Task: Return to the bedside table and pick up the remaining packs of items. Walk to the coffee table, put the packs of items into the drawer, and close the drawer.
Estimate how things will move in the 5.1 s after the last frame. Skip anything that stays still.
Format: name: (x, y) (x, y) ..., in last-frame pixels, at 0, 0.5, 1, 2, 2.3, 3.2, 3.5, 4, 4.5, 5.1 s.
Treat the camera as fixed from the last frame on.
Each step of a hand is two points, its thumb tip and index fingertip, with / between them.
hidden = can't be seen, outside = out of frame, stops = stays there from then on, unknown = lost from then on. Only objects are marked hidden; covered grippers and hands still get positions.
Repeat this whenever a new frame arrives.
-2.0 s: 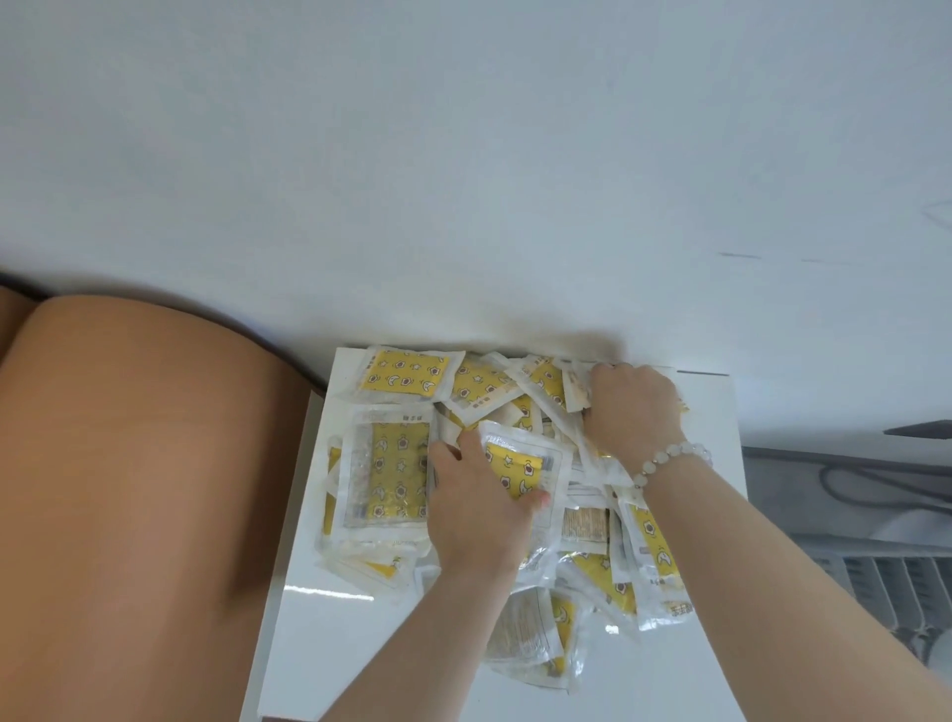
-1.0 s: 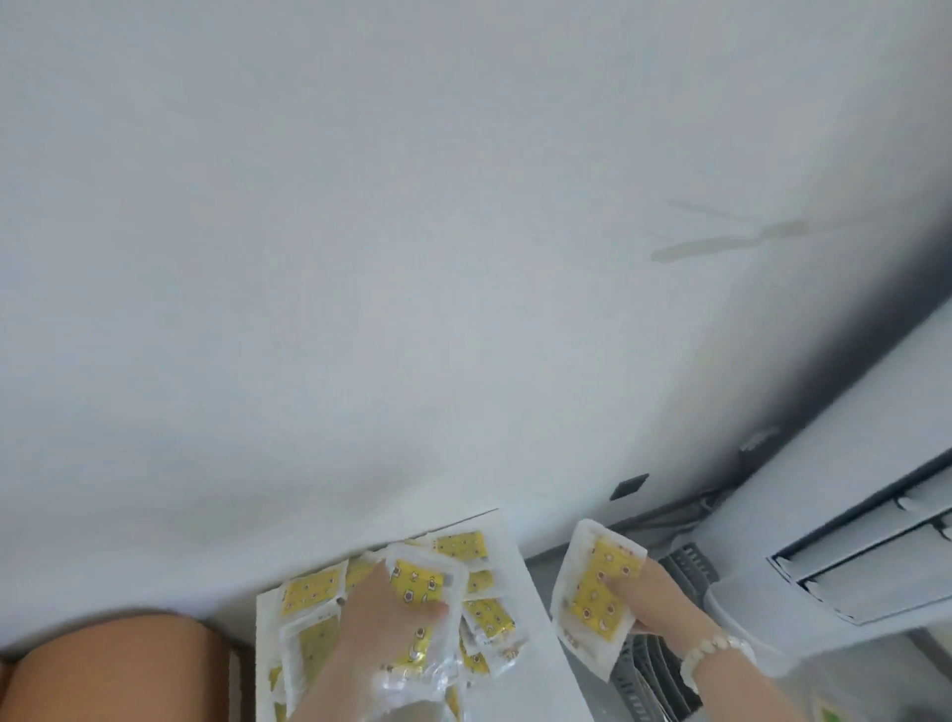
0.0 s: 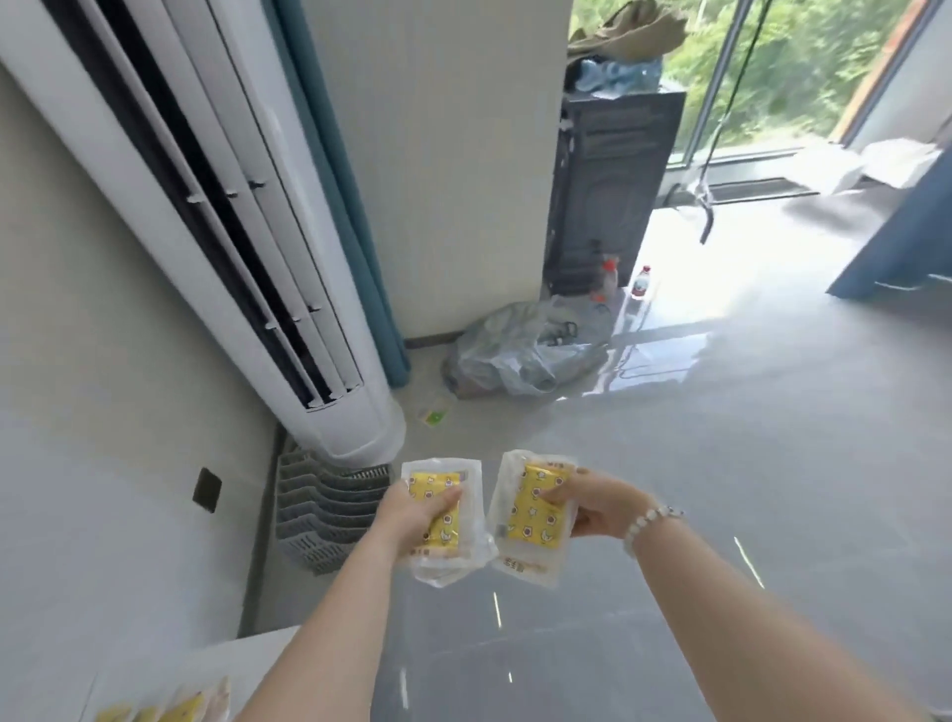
yellow-and-clear packs, bunch: (443, 514) (735, 508) outside outside outside outside outside outside outside outside
yellow-and-clear packs, bunch: (533, 511) (812, 560) outside outside outside outside outside outside outside hidden
left hand: (462, 496)/(451, 498) (757, 503)/(752, 499) outside outside outside outside outside outside outside outside
right hand: (538, 498)/(537, 489) (829, 552)/(821, 539) outside outside outside outside outside outside outside outside

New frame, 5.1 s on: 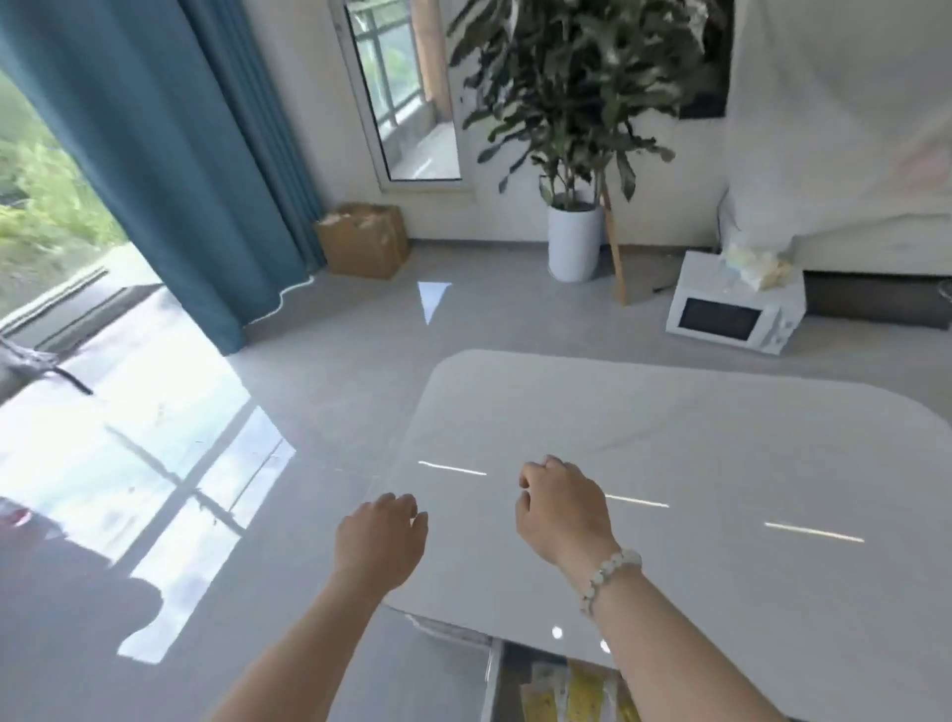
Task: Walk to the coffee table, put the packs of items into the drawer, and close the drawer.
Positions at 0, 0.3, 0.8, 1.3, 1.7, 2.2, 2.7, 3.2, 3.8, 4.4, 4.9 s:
left hand: (423, 503)/(417, 509) (157, 563)/(160, 575) outside unknown
right hand: (526, 479)/(520, 475) (216, 537)/(220, 526) outside unknown

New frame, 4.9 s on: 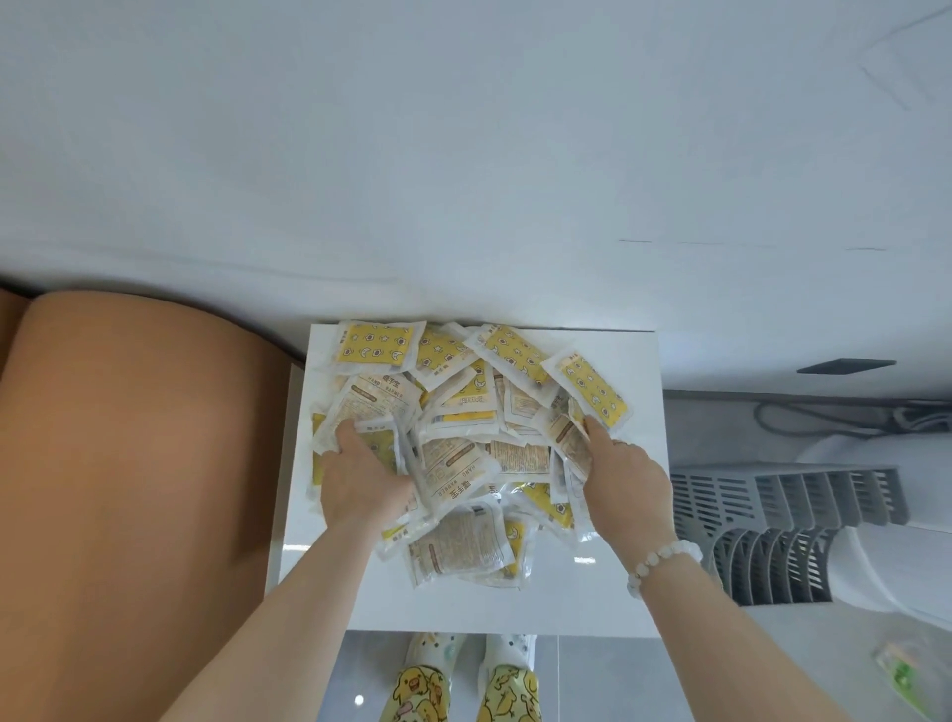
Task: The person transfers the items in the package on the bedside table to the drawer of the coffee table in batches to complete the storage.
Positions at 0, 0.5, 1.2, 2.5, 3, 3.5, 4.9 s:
yellow-and-clear packs, thick bunch: (379, 454) (375, 497) (393, 531) outside hidden hidden hidden
clear packs with beige printed backs, bunch: (568, 436) (561, 456) (580, 490) outside outside outside hidden
left hand: (411, 475)/(352, 419) (385, 517)/(334, 447) (409, 543)/(358, 466) outside unknown
right hand: (611, 460)/(591, 403) (586, 456)/(574, 426) (620, 488)/(621, 521) outside unknown

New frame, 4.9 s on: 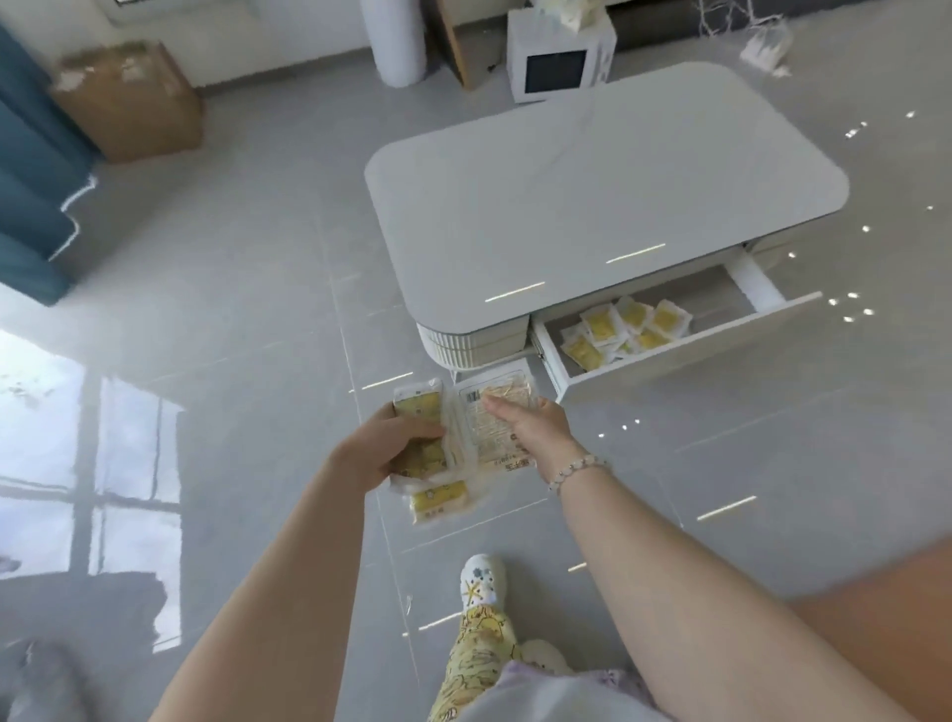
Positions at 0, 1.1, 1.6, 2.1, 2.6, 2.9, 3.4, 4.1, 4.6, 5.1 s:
yellow-and-clear packs, thick bunch: (428, 447) (689, 331) (746, 304) (731, 253) (696, 304) (666, 309) (651, 321) (663, 309) (663, 309) hidden
clear packs with beige printed backs, bunch: (500, 414) (772, 331) (832, 298) (801, 240) (742, 283) (703, 290) (680, 315) (681, 312) (681, 312) hidden
left hand: (444, 435)/(448, 421) (723, 325)/(724, 318) (779, 297)/(775, 291) (759, 245)/(753, 242) (716, 289)/(693, 292) (678, 301)/(663, 298) (664, 317)/(641, 313) (672, 281)/(647, 284) (657, 83)/(637, 115) (485, 179)/(455, 203)
right hand: (483, 392)/(515, 396) (760, 309)/(765, 320) (818, 278)/(828, 290) (791, 227)/(797, 233) (734, 270)/(730, 287) (695, 281)/(704, 292) (670, 306)/(681, 318) (705, 301)/(699, 288) (696, 49)/(681, 70) (516, 139)/(499, 157)

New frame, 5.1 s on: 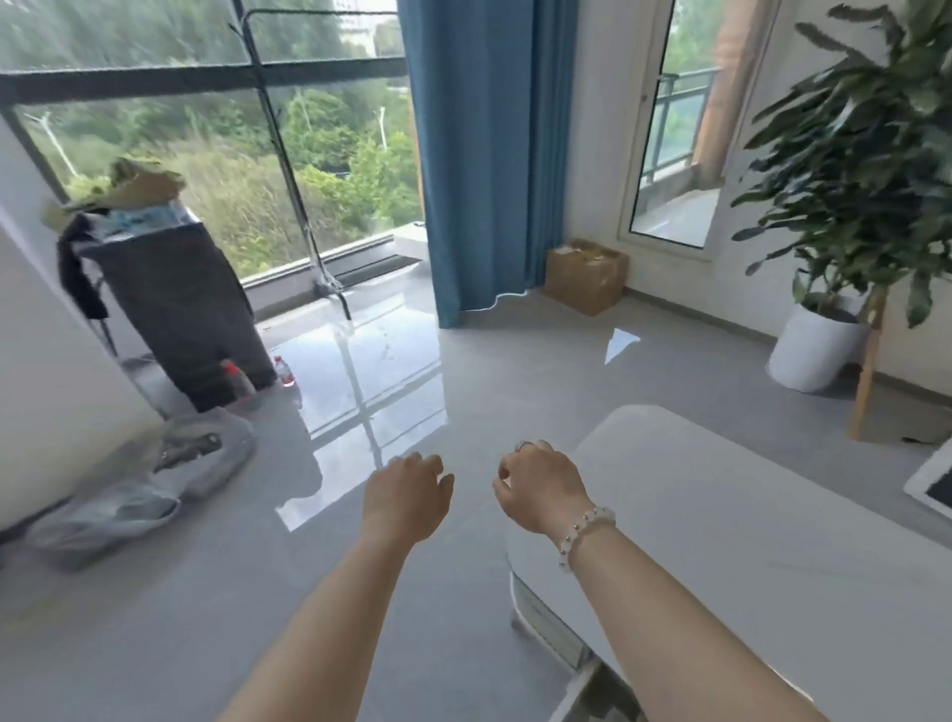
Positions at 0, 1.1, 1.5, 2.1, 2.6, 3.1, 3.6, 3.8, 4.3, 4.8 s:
left hand: (450, 464)/(440, 459) outside outside unknown
right hand: (497, 466)/(501, 467) outside outside outside outside outside outside outside outside outside

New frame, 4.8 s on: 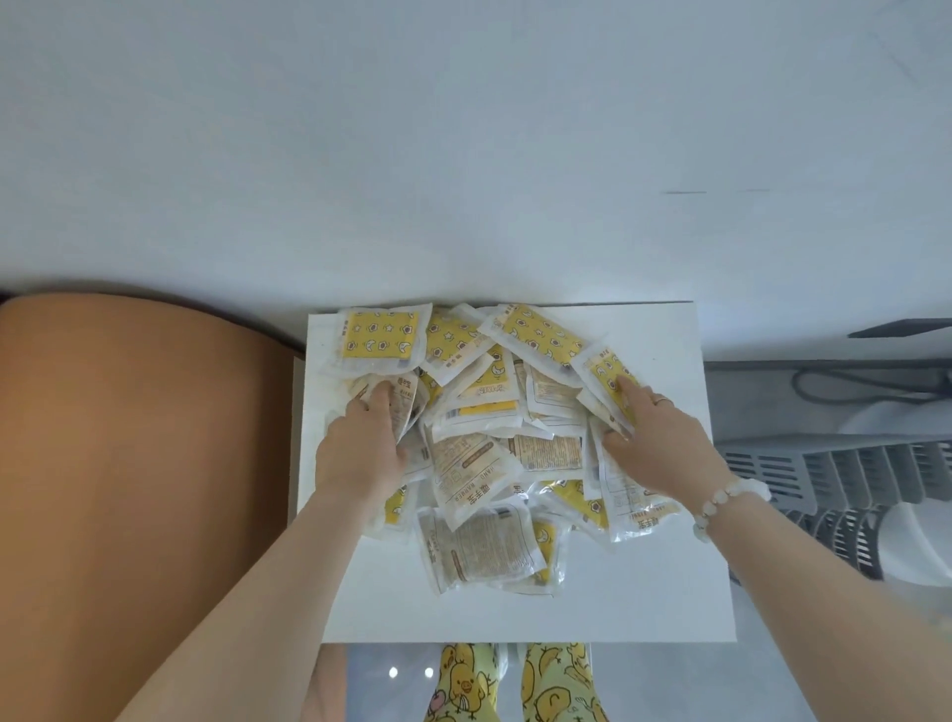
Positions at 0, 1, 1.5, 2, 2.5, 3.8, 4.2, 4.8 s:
yellow-and-clear packs, fanned bunch: (387, 405) (411, 425) (556, 445) (813, 444) outside hidden hidden hidden
yellow-and-clear packs, small bunch: (610, 384) (609, 432) (699, 403) (779, 408) outside hidden hidden hidden
left hand: (401, 436)/(381, 378) (390, 468)/(384, 444) (495, 460)/(415, 380) (816, 321)/(779, 426) outside unknown
right hand: (605, 427)/(620, 371) (629, 464)/(622, 425) (710, 441)/(678, 433) (791, 463)/(733, 441) outside unknown

